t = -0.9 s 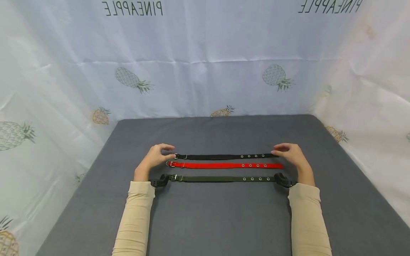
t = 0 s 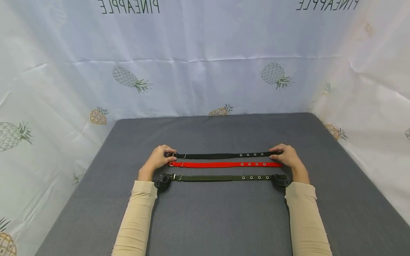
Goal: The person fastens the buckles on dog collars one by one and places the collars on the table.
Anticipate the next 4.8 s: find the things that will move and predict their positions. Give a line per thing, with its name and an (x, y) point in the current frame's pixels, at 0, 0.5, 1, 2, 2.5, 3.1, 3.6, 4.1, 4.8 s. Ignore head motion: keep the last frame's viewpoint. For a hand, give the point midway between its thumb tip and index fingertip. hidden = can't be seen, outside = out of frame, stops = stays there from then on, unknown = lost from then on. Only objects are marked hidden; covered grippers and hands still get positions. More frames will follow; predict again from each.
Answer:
black dog collar: (223, 156) (222, 155) (222, 147) (221, 132) (222, 138) (220, 147) (221, 160) (223, 166) (222, 158)
left hand: (175, 157) (173, 154) (171, 147) (170, 133) (176, 127) (186, 128) (192, 134) (198, 147) (209, 132)
right hand: (272, 155) (272, 154) (273, 148) (277, 131) (271, 121) (247, 128) (242, 133) (240, 143) (225, 134)

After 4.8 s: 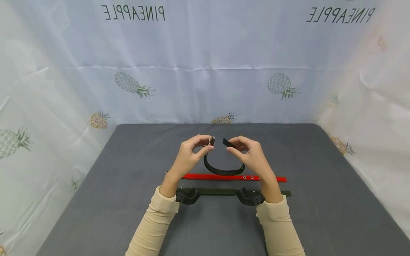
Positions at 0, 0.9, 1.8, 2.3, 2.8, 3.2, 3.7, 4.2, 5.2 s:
left hand: (213, 145) (216, 149) (217, 152) (219, 153) (220, 144) (214, 138) (203, 142) (203, 142) (221, 150)
right hand: (229, 147) (220, 152) (219, 150) (219, 154) (220, 147) (222, 145) (222, 150) (223, 151) (223, 147)

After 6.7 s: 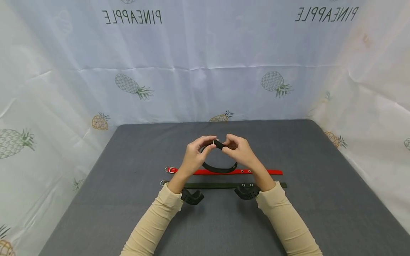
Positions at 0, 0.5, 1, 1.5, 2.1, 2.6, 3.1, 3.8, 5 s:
left hand: (216, 143) (215, 146) (217, 145) (215, 145) (215, 143) (215, 143) (210, 141) (204, 138) (206, 139)
right hand: (227, 150) (222, 150) (220, 145) (219, 144) (216, 145) (217, 145) (218, 146) (220, 149) (223, 147)

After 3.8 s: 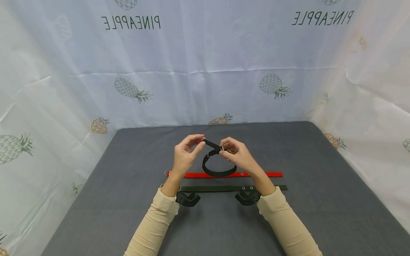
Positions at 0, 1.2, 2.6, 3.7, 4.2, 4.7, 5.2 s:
black dog collar: (220, 174) (221, 177) (216, 183) (214, 182) (213, 181) stops
left hand: (203, 141) (205, 142) (216, 155) (215, 157) (216, 162) (218, 163) (214, 168)
right hand: (220, 151) (222, 150) (219, 148) (219, 151) (219, 157) (221, 156) (220, 161)

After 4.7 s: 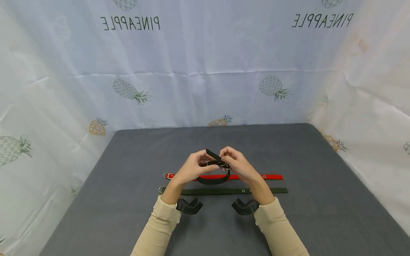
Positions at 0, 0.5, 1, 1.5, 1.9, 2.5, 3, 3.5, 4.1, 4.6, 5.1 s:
black dog collar: (214, 181) (214, 181) (212, 180) (212, 180) (213, 179) (212, 175) stops

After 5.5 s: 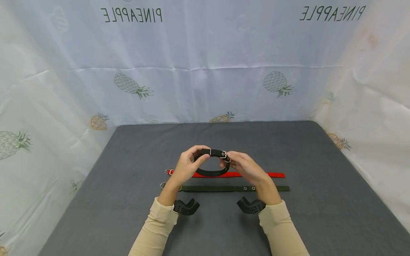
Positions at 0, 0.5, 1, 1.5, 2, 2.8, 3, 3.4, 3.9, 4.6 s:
black dog collar: (213, 174) (215, 180) (218, 183) (220, 179) (235, 156) (247, 139) stops
left hand: (209, 155) (210, 161) (213, 166) (209, 164) (197, 160) (193, 160) (194, 160) (197, 164) (193, 168) (185, 161)
right hand: (224, 159) (228, 168) (232, 171) (233, 169) (247, 157) (253, 145) (254, 145) (251, 148) (251, 150) (262, 168)

